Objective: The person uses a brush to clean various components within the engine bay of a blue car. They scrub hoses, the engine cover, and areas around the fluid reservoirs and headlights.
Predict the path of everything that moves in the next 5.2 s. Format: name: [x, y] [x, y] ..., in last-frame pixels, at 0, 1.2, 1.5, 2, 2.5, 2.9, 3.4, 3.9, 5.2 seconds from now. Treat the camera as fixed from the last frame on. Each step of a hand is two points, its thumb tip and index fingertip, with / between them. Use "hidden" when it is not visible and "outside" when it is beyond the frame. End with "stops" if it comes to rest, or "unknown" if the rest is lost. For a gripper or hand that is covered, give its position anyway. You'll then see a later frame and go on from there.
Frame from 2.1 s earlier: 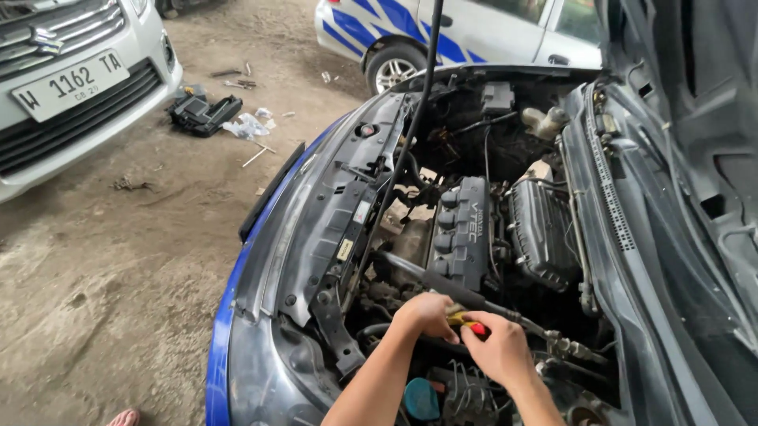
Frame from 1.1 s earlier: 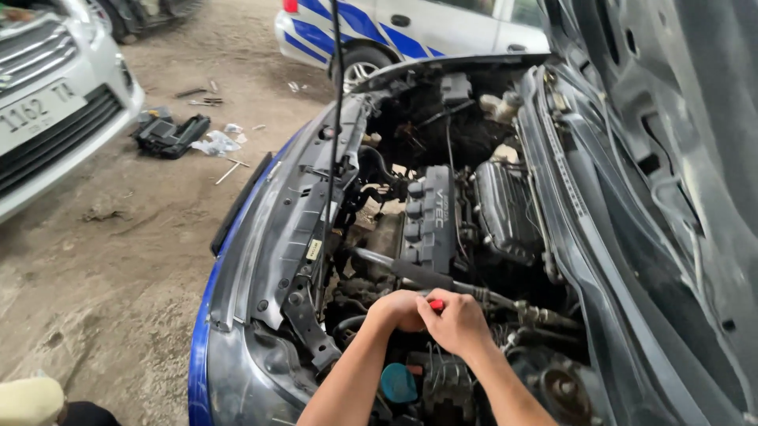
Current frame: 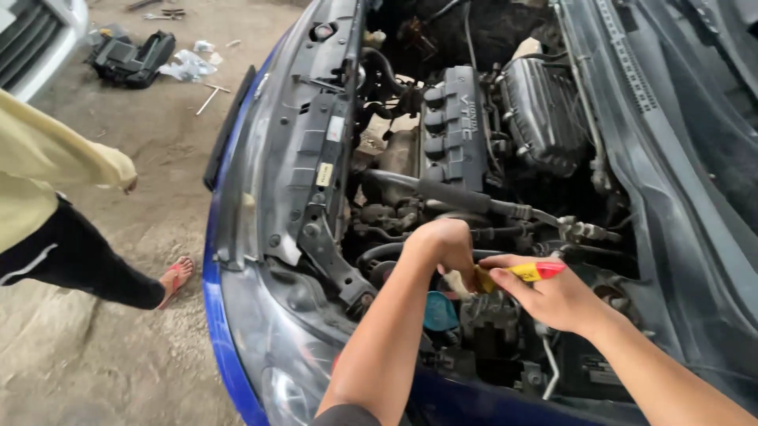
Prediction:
yellow paintbrush with red tip: [507, 276] [549, 306] [548, 285] [538, 311] [511, 318] [502, 325] [509, 321] [504, 321] [491, 311]
left hand: [477, 293]/[465, 275] [500, 280]/[493, 264] [498, 285]/[495, 254] [493, 283]/[493, 249] [487, 273]/[488, 237] [483, 268]/[480, 231] [480, 262]/[473, 228] [478, 262]/[466, 242] [483, 265]/[454, 254]
right hand: [493, 272]/[479, 267] [520, 289]/[559, 319] [526, 279]/[567, 299] [521, 325]/[547, 333] [502, 332]/[513, 339] [489, 341]/[509, 353] [490, 328]/[524, 350] [485, 330]/[520, 352] [474, 320]/[470, 305]

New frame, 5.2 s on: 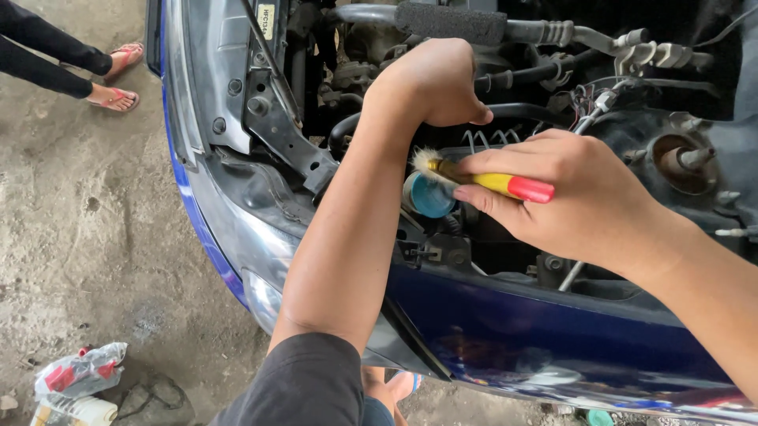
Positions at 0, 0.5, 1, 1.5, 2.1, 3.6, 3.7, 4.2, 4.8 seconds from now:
yellow paintbrush with red tip: [488, 181] [489, 186] [539, 176] [533, 211] [491, 248] [534, 223] [520, 214] [517, 207] [520, 200]
left hand: [489, 122]/[447, 110] [489, 125]/[449, 110] [491, 132]/[458, 96] [495, 132]/[463, 102] [494, 129]/[464, 99] [495, 131]/[462, 102] [495, 132]/[462, 104] [497, 131]/[463, 97] [508, 133]/[471, 101]
right hand: [462, 197]/[458, 176] [464, 207]/[454, 184] [487, 174]/[490, 182] [482, 217]/[503, 250] [442, 254]/[441, 234] [470, 221]/[480, 246] [464, 213]/[474, 232] [460, 208]/[473, 194] [464, 206]/[472, 209]

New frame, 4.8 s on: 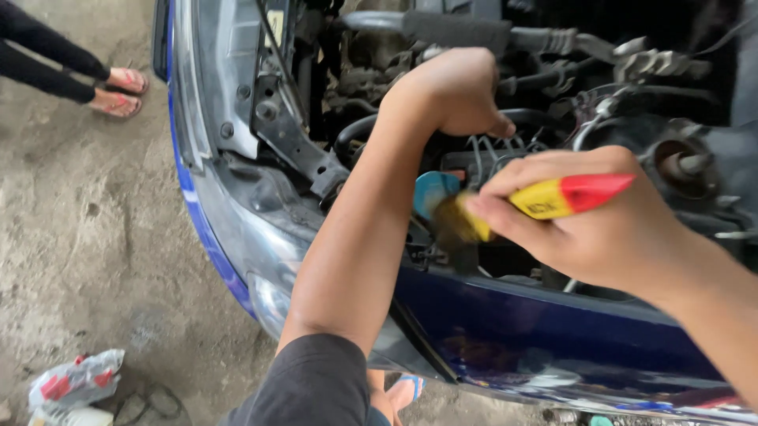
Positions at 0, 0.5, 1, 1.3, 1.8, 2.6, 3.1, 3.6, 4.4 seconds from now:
yellow paintbrush with red tip: [531, 202] [528, 209] [527, 214] [490, 213] [518, 245] [343, 194] [427, 185] [424, 202] [464, 228]
left hand: [513, 139]/[477, 109] [514, 111]/[477, 135] [445, 145]/[442, 142] [388, 163]/[384, 141] [380, 140]/[368, 118] [377, 135]/[370, 142] [402, 169]/[386, 126] [402, 177]/[385, 125] [387, 184]/[369, 161]
right hand: [476, 209]/[483, 212] [475, 216]/[480, 201] [480, 227]/[479, 222] [459, 232]/[456, 211] [471, 241]/[480, 257] [320, 214]/[322, 205] [404, 195]/[417, 212] [393, 222]/[396, 215] [428, 232]/[436, 225]

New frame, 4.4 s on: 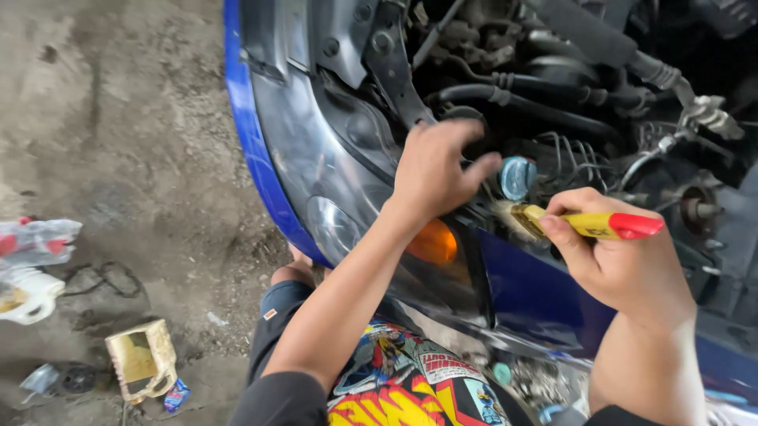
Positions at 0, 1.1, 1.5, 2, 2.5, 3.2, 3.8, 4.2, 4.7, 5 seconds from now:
yellow paintbrush with red tip: [580, 224] [612, 195] [523, 168] [547, 145] [543, 135] [530, 85] [521, 88] [517, 88] [508, 90] [555, 115]
left hand: [497, 159]/[482, 132] [447, 199]/[443, 182] [421, 195]/[429, 176] [414, 188]/[416, 168] [417, 185]/[422, 170] [430, 174]/[423, 154] [467, 178]/[466, 158] [468, 176]/[472, 157] [470, 167]/[451, 161] [472, 161]/[444, 160]
right hand: [549, 218]/[550, 213] [591, 192]/[569, 189] [497, 174]/[502, 183] [530, 147]/[551, 170] [522, 140]/[538, 177] [516, 78]/[517, 101] [504, 85]/[507, 103] [501, 83]/[502, 98] [493, 82]/[507, 104] [540, 121]/[543, 145]

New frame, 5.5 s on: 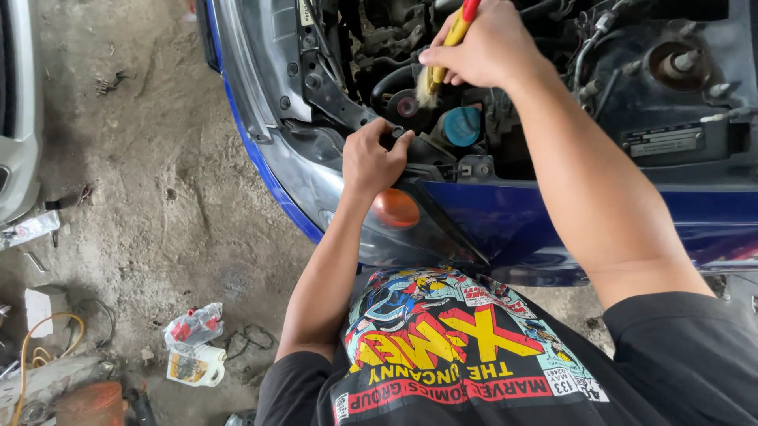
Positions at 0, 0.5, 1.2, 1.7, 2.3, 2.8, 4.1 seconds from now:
yellow paintbrush with red tip: [447, 47] [437, 62] [442, 97] [443, 101] [432, 94] [425, 75] [423, 73]
left hand: [410, 133]/[388, 144] [410, 136]/[391, 142] [417, 136]/[396, 145] [411, 143]/[402, 134] [406, 147]/[392, 147] [408, 145]/[397, 137] [369, 150]/[372, 148]
right hand: [421, 56]/[433, 58] [414, 79]/[420, 75] [424, 120]/[426, 125] [427, 122]/[428, 128] [423, 118]/[423, 121] [411, 88]/[416, 95] [409, 82]/[416, 88]

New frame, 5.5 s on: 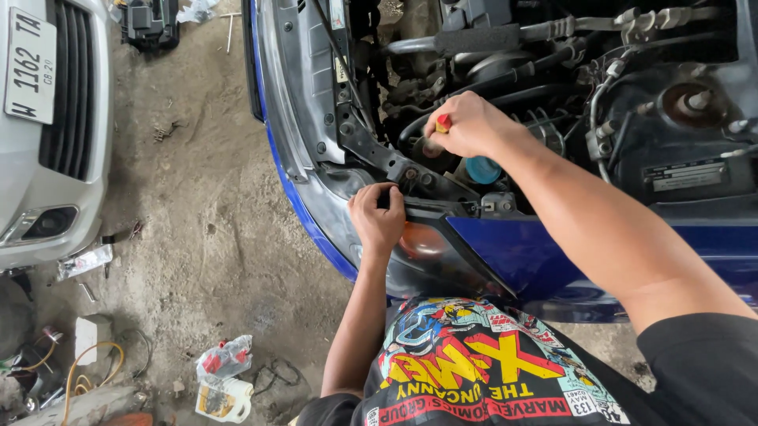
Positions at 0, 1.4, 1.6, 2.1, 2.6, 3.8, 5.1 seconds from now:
yellow paintbrush with red tip: [439, 129] [439, 139] [441, 134] [439, 141] [437, 119] [438, 131] [418, 133]
right hand: [432, 139]/[430, 139] [441, 153]/[435, 156] [440, 136]/[432, 145] [442, 143]/[433, 157] [432, 131]/[426, 128] [434, 144]/[438, 141] [411, 154]/[413, 147]

